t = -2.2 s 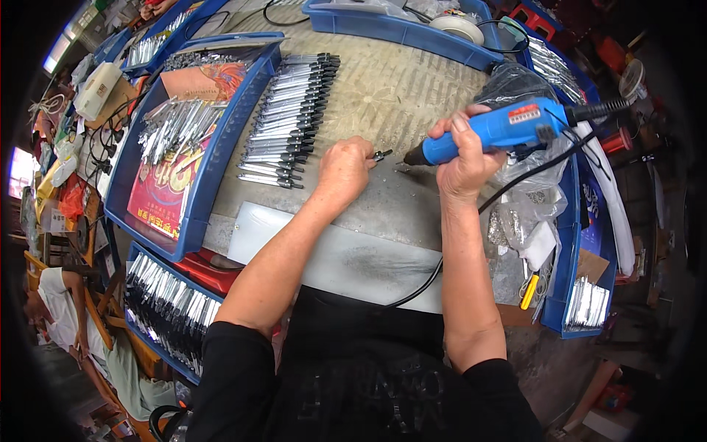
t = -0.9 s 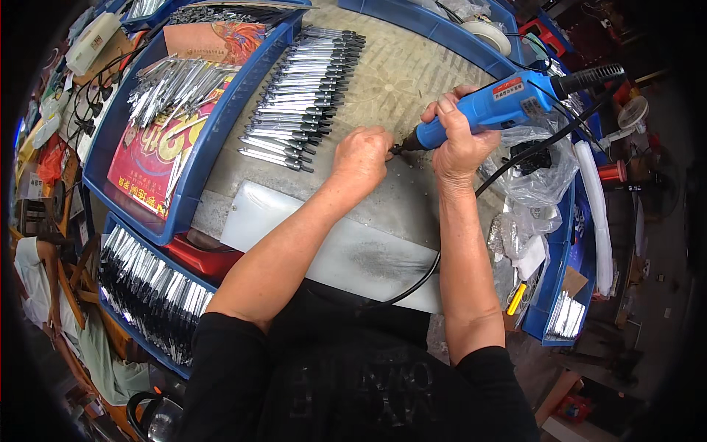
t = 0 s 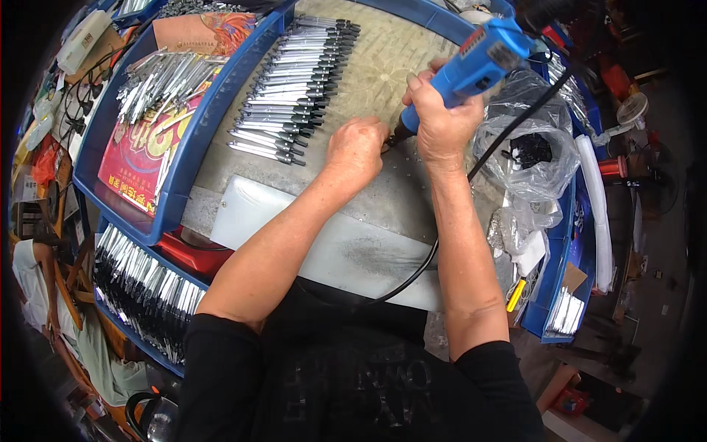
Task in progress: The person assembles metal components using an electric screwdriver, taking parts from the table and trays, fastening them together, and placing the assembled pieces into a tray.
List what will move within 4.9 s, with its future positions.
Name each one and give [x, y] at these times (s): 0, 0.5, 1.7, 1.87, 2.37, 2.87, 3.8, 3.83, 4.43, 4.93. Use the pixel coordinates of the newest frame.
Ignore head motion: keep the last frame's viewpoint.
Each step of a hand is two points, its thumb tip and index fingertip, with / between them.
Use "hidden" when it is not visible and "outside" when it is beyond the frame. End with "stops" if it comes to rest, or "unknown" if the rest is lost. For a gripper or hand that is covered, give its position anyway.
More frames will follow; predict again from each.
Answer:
blue electric screwdriver: [466, 73] [457, 69] [535, 166] [527, 147] [505, 127] [496, 118] [543, 180] [541, 181] [530, 161] [533, 160]
silver drawing compass with black head: [380, 145] [378, 147] [375, 167] [376, 169] [381, 171] [381, 171] [385, 176] [381, 183] [141, 301] [160, 284]
left hand: [382, 144]/[379, 140] [376, 145]/[380, 141] [382, 170]/[377, 166] [381, 171]/[377, 168] [385, 171]/[381, 168] [375, 170]/[380, 171] [391, 176]/[390, 162] [384, 185]/[385, 168] [138, 293]/[132, 292] [159, 279]/[152, 282]
right hand: [415, 75]/[431, 66] [407, 81]/[424, 65] [504, 146]/[515, 130] [485, 134]/[496, 116] [459, 120]/[471, 102] [445, 115]/[461, 98] [527, 163]/[536, 144] [530, 164]/[537, 146] [530, 146]/[527, 138] [529, 143]/[526, 137]

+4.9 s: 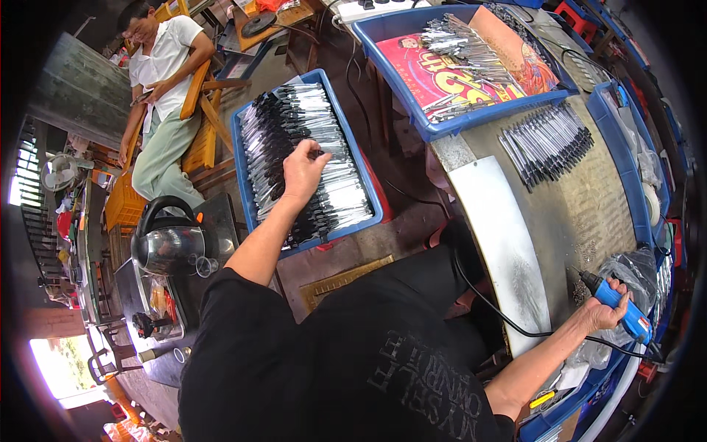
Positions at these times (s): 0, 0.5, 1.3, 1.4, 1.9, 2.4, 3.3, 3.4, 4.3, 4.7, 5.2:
silver drawing compass with black head: [514, 164] [514, 164] [514, 164] [514, 164] [522, 181] [539, 220] [554, 239] stops
left hand: [326, 154]/[317, 150] [318, 167]/[312, 156] [490, 179]/[498, 172] [503, 170]/[509, 165] [516, 185]/[525, 179] [534, 228]/[542, 220] [552, 245]/[555, 238] stops

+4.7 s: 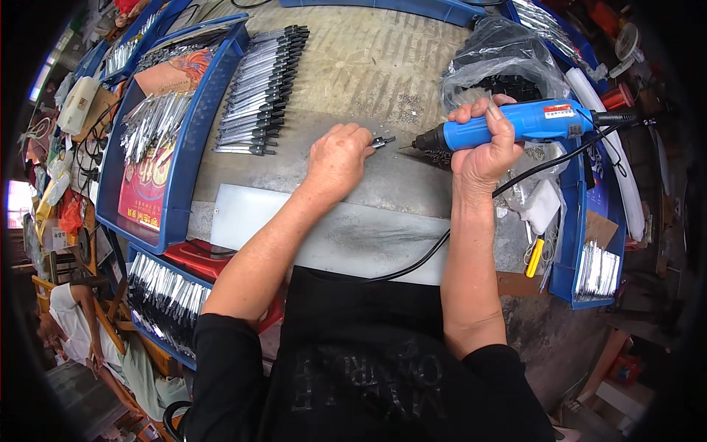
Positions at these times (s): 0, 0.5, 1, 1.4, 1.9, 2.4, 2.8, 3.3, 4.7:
blue electric screwdriver: [508, 125] [504, 118] [471, 87] [458, 77] [422, 61] [525, 104] [521, 112] [483, 96] [533, 127]
silver drawing compass with black head: [363, 148] [366, 146] [367, 149] [369, 149] [369, 150] [380, 159] [383, 160] [386, 161] [298, 189]
left hand: [371, 150]/[363, 145] [373, 149]/[366, 146] [376, 149]/[371, 146] [377, 150]/[371, 147] [373, 147]/[372, 146] [389, 159]/[382, 155] [390, 164]/[383, 160] [390, 163]/[384, 162] [312, 183]/[309, 159]
right hand: [493, 105]/[497, 96] [481, 99]/[487, 89] [422, 83]/[437, 68] [403, 83]/[420, 66] [374, 89]/[385, 69] [477, 87]/[490, 70] [473, 97]/[489, 80] [433, 97]/[448, 80] [514, 112]/[517, 91]

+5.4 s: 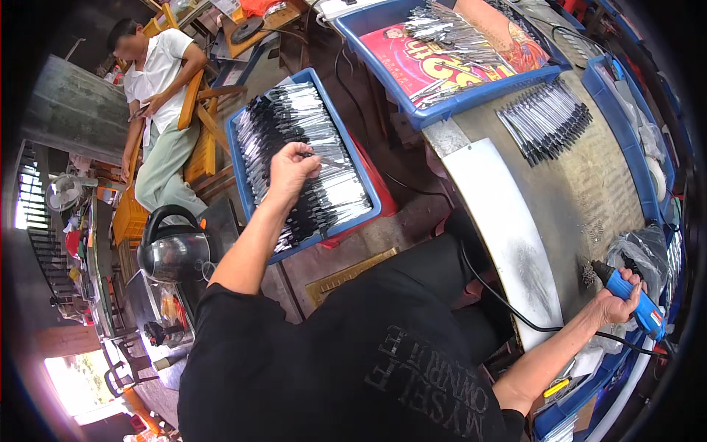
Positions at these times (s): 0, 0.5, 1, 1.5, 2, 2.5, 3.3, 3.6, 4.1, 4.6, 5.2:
blue electric screwdriver: [630, 296] [631, 297] [630, 296] [632, 294] [631, 297] [632, 296] [631, 302] [629, 304] [629, 303] [631, 309] [631, 311]
silver drawing compass with black head: [320, 161] [320, 178] hidden hidden hidden hidden hidden hidden hidden hidden hidden
silver drawing compass with black head: [515, 139] [515, 139] [515, 139] [515, 139] [515, 139] [515, 139] [515, 139] [515, 139] [516, 139] [542, 193] [549, 195]
left hand: [320, 157]/[313, 150] [323, 178]/[316, 169] [324, 193]/[319, 188] [324, 197]/[318, 192] [325, 197]/[317, 190] [324, 196]/[316, 185] [481, 157]/[485, 149] [526, 140]/[533, 132] [522, 136]/[531, 131] [530, 190]/[535, 188] [570, 228]/[584, 229]

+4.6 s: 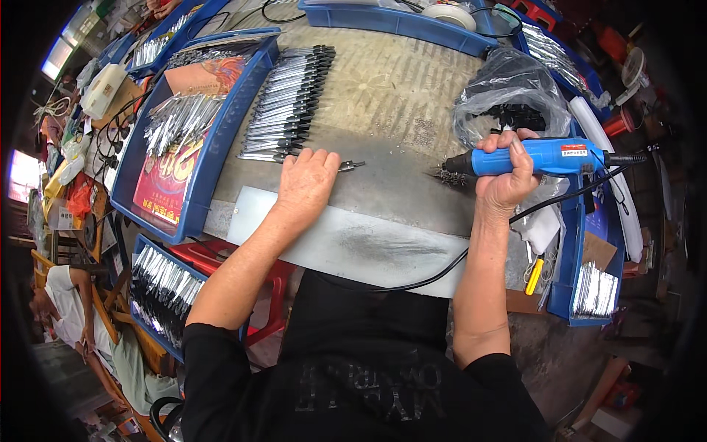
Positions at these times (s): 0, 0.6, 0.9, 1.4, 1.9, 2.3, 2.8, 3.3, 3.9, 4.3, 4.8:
left hand: [325, 174]/[330, 167] [393, 160]/[411, 143] [339, 152]/[360, 136] [375, 190]/[396, 176] [361, 191]/[383, 177] [365, 193]/[391, 180] [354, 196]/[378, 184] [346, 199]/[373, 186] [366, 181]/[396, 168] [340, 178]/[365, 165] [335, 173]/[338, 161]

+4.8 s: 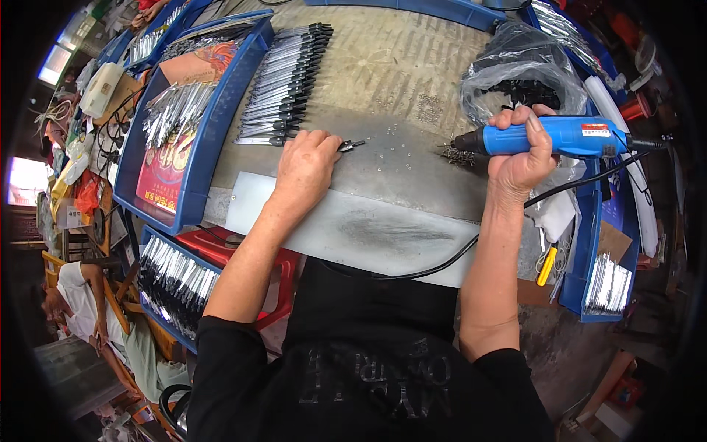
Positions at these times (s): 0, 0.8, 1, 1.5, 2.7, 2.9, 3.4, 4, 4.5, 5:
blue electric screwdriver: [549, 136] [550, 139] [547, 137] [537, 129] [442, 63] [439, 61] [405, 45] [501, 92] [511, 113] [509, 115]
silver drawing compass with black head: [331, 152] [352, 142] [351, 143] [355, 142] [357, 142] [357, 142] [358, 144] [367, 154] stops
left hand: [335, 154]/[337, 142] [360, 143]/[353, 135] [358, 143]/[351, 137] [363, 143]/[356, 139] [369, 144]/[364, 140] [369, 144]/[364, 140] [367, 144]/[366, 143] [375, 153]/[368, 149] [369, 163]/[371, 162] [375, 161]/[369, 157]
right hand: [533, 115]/[537, 103] [536, 118]/[537, 106] [533, 116]/[536, 103] [518, 109]/[522, 94] [390, 73]/[406, 52] [387, 74]/[404, 52] [359, 75]/[370, 58] [444, 84]/[464, 61] [462, 102]/[477, 82] [458, 106]/[474, 82]

